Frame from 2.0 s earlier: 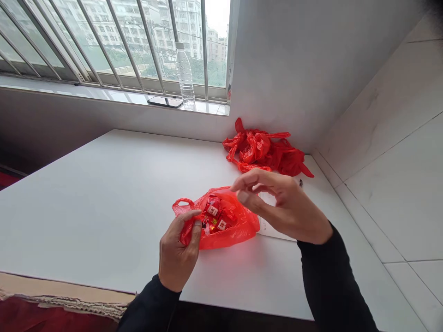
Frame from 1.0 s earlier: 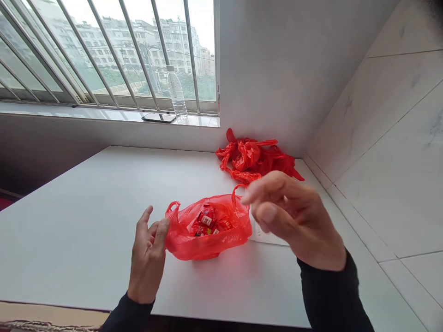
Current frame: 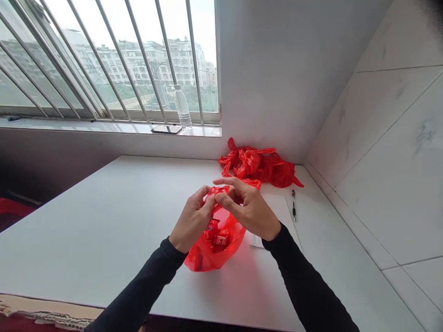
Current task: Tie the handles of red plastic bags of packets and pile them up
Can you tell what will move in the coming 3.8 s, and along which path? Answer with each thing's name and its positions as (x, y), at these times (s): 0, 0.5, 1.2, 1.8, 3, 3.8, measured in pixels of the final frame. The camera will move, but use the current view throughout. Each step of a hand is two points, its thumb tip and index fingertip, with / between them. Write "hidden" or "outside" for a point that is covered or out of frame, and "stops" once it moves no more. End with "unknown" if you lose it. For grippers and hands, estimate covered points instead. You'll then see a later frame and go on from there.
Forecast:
red plastic bag of packets: (216, 235) (219, 236) (214, 275) (214, 260) (203, 236) (211, 249)
left hand: (219, 190)/(211, 202) (207, 195)/(213, 207) (221, 213)/(224, 241) (198, 236)/(214, 219) (190, 240)/(195, 247) (195, 242)/(198, 240)
right hand: (225, 193)/(220, 184) (237, 188)/(240, 205) (219, 220)/(217, 216) (213, 206)/(203, 210) (211, 202)/(213, 211) (214, 206)/(212, 209)

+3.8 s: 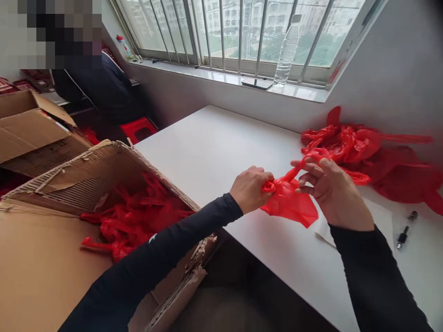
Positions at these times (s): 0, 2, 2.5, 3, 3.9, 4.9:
red plastic bag of packets: (346, 173) (346, 173) (338, 158) (329, 150) (295, 166) (287, 162)
right hand: (320, 160)/(309, 164) (369, 166)/(373, 158) (347, 167)/(355, 160) (359, 144)/(349, 146) (326, 159)/(321, 160) (332, 156)/(332, 158)

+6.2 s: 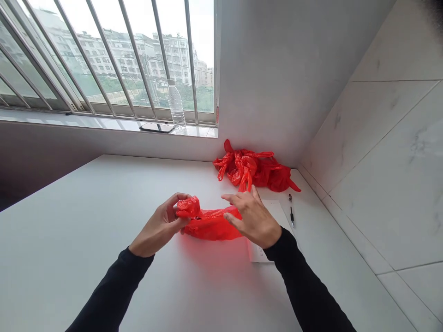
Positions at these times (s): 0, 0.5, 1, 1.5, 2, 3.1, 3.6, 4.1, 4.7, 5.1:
red plastic bag of packets: (213, 224) (214, 229) (220, 225) (215, 233) (212, 239) (211, 250) (207, 253) (210, 252) (215, 244) (233, 266)
left hand: (194, 215)/(193, 206) (184, 200)/(182, 202) (190, 221)/(192, 207) (179, 230)/(176, 219) (188, 233)/(178, 245) (181, 252)/(168, 287) (167, 241)/(169, 271) (172, 247)/(172, 288) (129, 227)/(138, 234) (226, 227)/(218, 202)
right hand: (228, 212)/(222, 198) (227, 224)/(226, 225) (240, 201)/(239, 201) (232, 213)/(234, 219) (238, 217)/(234, 205) unknown

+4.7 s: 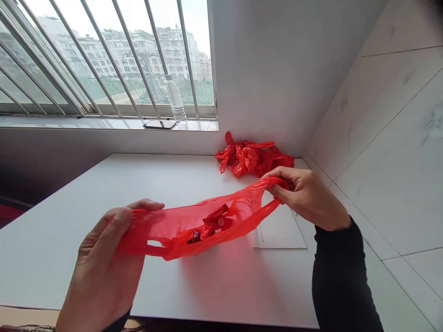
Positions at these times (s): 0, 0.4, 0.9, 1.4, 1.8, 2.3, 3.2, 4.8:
red plastic bag of packets: (208, 227) (222, 245) (222, 248) (215, 247) (215, 241) (219, 239) (228, 232) outside
left hand: (128, 212)/(137, 219) (217, 212)/(211, 190) (219, 203)/(216, 222) (215, 211)/(212, 214) (202, 219)/(209, 202) (199, 219)/(211, 198) (223, 239)/(229, 215) outside
right hand: (265, 186)/(263, 189) (239, 202)/(227, 190) (223, 205)/(214, 200) (223, 215)/(214, 210) (215, 204)/(205, 201) (217, 197)/(215, 198) (236, 191)/(235, 190) unknown

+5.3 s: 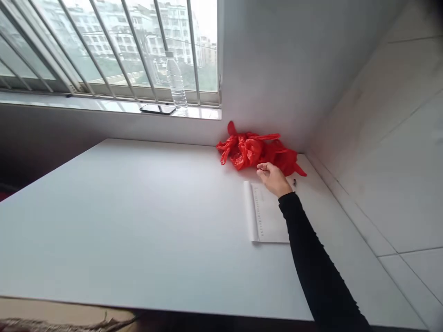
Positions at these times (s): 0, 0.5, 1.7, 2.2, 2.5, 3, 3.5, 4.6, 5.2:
red plastic bag of packets: (246, 151) (246, 151) (239, 222) (232, 215) (221, 209) (216, 198) (217, 207) (219, 201) (218, 213)
right hand: (260, 170)/(258, 166) (255, 161)/(255, 153) (229, 204)/(234, 200) (227, 207)/(227, 193) (234, 203)/(228, 199) (241, 187)/(239, 179) (228, 191)/(230, 187) (235, 172)/(233, 157) (224, 214)/(223, 220)

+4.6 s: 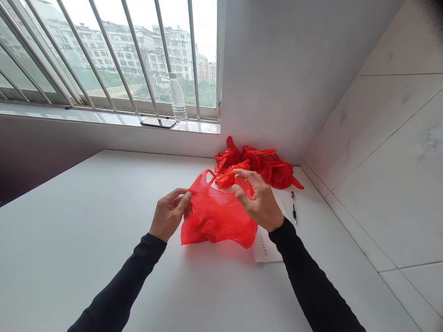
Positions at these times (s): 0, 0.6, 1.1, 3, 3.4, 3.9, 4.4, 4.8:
red plastic bag of packets: (217, 217) (217, 230) (222, 231) (220, 225) (219, 224) (218, 224) (221, 225) (226, 224)
left hand: (192, 195)/(193, 198) (205, 206)/(197, 211) (214, 215)/(207, 210) (217, 214)/(212, 193) (207, 196)/(207, 195) (204, 191)/(213, 197) (201, 192)/(209, 194) (209, 200)/(209, 202)
right hand: (236, 189)/(234, 174) (224, 232)/(222, 238) (228, 224)/(226, 206) (226, 236)/(218, 222) (224, 222)/(219, 220) (214, 231)/(206, 228) (231, 217)/(228, 221) (245, 216)/(237, 201)

